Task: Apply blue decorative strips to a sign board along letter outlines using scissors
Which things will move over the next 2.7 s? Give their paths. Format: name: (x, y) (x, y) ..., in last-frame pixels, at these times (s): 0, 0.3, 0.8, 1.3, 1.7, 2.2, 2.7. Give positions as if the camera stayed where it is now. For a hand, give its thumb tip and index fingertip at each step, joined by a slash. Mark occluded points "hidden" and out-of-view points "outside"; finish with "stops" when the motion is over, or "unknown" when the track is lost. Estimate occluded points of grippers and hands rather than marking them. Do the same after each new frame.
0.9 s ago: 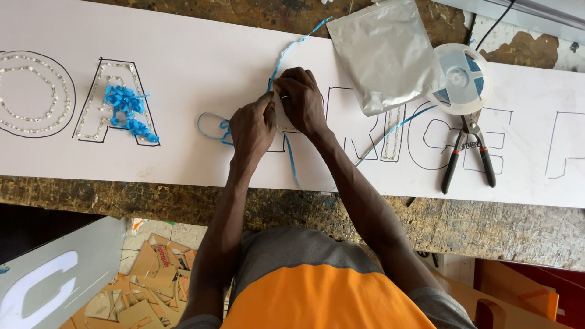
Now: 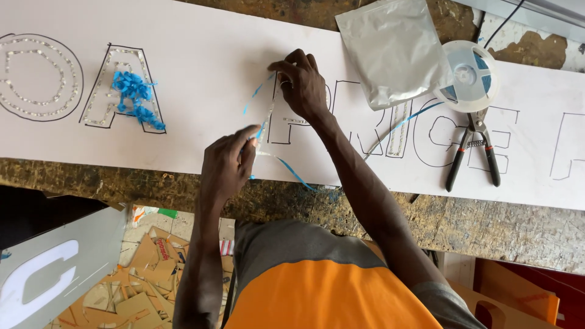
white LED strip with blue backing: (266, 123) (274, 137) (272, 137) (274, 168) (280, 150) (272, 171) (266, 161)
curly blue backing tape: (255, 136) (250, 167) (261, 170) (264, 225) (272, 195) (267, 203) (257, 205)
left hand: (254, 141)/(259, 128) (237, 151)/(229, 140) (256, 139)/(253, 138) (265, 216)/(262, 222) (277, 131)/(272, 134) (268, 186)/(270, 187) (253, 142)/(253, 128)
right hand: (285, 78)/(271, 66) (288, 95)/(283, 92) (283, 123)/(277, 109) (267, 211)/(258, 207) (293, 223)/(278, 220) (281, 148)/(278, 132) (266, 159)/(263, 145)

